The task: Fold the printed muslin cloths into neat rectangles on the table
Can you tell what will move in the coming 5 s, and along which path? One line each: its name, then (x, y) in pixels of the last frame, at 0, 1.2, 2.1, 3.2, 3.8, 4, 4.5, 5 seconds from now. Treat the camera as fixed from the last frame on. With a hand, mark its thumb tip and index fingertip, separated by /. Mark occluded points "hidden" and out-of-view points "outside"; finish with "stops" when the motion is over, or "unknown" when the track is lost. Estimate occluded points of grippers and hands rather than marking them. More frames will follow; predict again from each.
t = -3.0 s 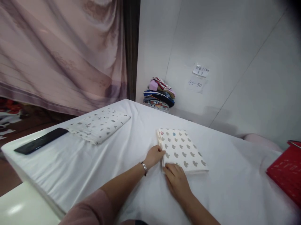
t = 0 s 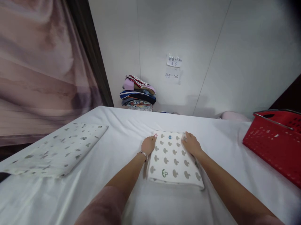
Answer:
white mushroom-print muslin cloth: (174, 157) (175, 158) (173, 156) (178, 153) (159, 159) (165, 153) (164, 149) (164, 148)
left hand: (157, 136)/(157, 142) (156, 155)/(150, 152) (174, 190)/(179, 168) (157, 129)/(159, 126) (144, 148)/(143, 147) (147, 144)/(146, 144) (149, 148)/(148, 143) (151, 161)/(154, 157)
right hand: (183, 140)/(185, 132) (184, 147)/(186, 138) (188, 150)/(182, 149) (208, 139)/(206, 120) (180, 156)/(186, 145) (184, 144)/(191, 134) (188, 162)/(185, 158) (181, 166)/(177, 164)

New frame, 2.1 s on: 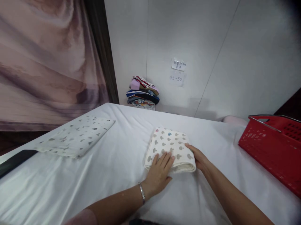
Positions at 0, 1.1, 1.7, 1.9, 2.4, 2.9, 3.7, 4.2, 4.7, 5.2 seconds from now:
white mushroom-print muslin cloth: (170, 149) (174, 143) (158, 151) (163, 146) (163, 142) stops
left hand: (170, 177)/(175, 158) (158, 122)/(160, 120) (146, 140)/(145, 140) (148, 137)/(148, 138) (150, 141)/(150, 137) (151, 151)/(154, 149) (154, 150)/(158, 150) (157, 152)/(158, 152) (157, 149)/(158, 151) (156, 148)/(156, 151)
right hand: (184, 144)/(179, 144) (200, 133)/(201, 118) (177, 149)/(183, 141) (181, 140)/(189, 132) (183, 154)/(181, 152) (177, 157)/(174, 156) (177, 156)/(172, 158) (174, 155)/(171, 158) (173, 156)/(171, 157) (171, 155)/(168, 153)

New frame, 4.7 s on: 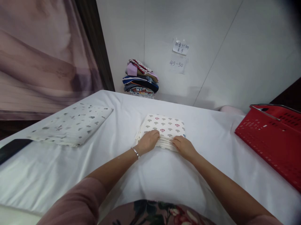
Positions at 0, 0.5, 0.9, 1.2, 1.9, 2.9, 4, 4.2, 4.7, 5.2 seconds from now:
left hand: (159, 137)/(159, 139) (158, 136)/(157, 138) (157, 135)/(156, 138) (158, 137)/(158, 139) (161, 140)/(161, 139) (158, 142)/(160, 140) (153, 139)/(155, 141) (152, 140)/(154, 142) (152, 139)/(158, 138) (148, 141)/(154, 139)
right hand: (174, 143)/(172, 144) (172, 143)/(169, 140) (171, 141)/(170, 140) (173, 142)/(170, 142) (174, 141)/(171, 142) (173, 145)/(170, 146) (171, 145)/(166, 142) (170, 146)/(164, 142) (170, 146)/(164, 142) (171, 148)/(165, 145)

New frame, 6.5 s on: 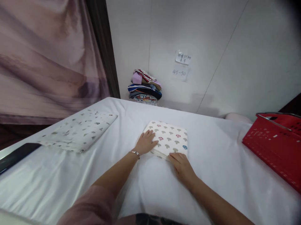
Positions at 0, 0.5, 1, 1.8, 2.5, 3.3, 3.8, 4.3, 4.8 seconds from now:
left hand: (157, 141)/(156, 134) (156, 142)/(155, 134) (160, 133)/(156, 126) (162, 129)/(159, 125) (162, 127)/(159, 122) (158, 139)/(157, 132) (141, 138)/(140, 135) (141, 139)/(142, 139) (141, 139)/(142, 138)
right hand: (175, 162)/(167, 157) (169, 143)/(171, 136) (169, 144)/(170, 137) (173, 132)/(176, 127) (164, 132)/(167, 125) (165, 154)/(166, 144) (185, 150)/(188, 144) (185, 150)/(188, 146) (180, 147)/(179, 147)

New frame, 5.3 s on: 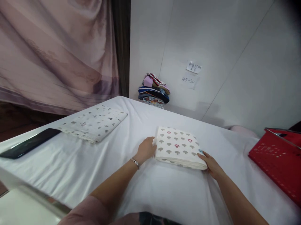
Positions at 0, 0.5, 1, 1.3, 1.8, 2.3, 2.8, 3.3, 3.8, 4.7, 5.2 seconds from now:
left hand: (156, 145)/(155, 138) (169, 151)/(167, 142) (171, 137)/(168, 130) (174, 134)/(169, 127) (172, 133)/(168, 127) (172, 140)/(171, 134) (180, 158)/(182, 153) (181, 158)/(182, 153) (181, 157)/(181, 153) (162, 157)/(167, 152) (160, 154)/(161, 153)
right hand: (197, 153)/(197, 150) (196, 153)/(201, 147) (184, 140)/(187, 134) (185, 140)/(188, 135) (182, 136)/(184, 131) (199, 142)/(194, 142) (205, 166)/(202, 160) (206, 168)/(201, 161) (205, 166)/(200, 160) (204, 169)/(201, 163) (205, 169)/(201, 163)

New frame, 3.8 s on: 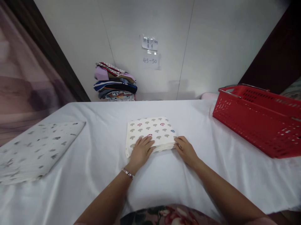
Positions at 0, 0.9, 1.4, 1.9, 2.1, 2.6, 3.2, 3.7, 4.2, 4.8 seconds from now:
left hand: (154, 147)/(155, 142) (135, 155)/(140, 148) (130, 154)/(134, 151) (146, 148)/(142, 139) (145, 149)/(141, 139) (145, 150)/(141, 139) (142, 128)/(136, 123) (141, 128)/(136, 123) (140, 127)/(135, 123) (135, 128)/(128, 129)
right hand: (177, 144)/(173, 140) (178, 146)/(174, 142) (178, 147)/(174, 142) (178, 147)/(175, 143) (177, 147)/(174, 143) (149, 141)/(148, 134) (149, 143)/(149, 135) (155, 123)/(156, 118) (164, 126)/(167, 120) (167, 129)/(172, 124)

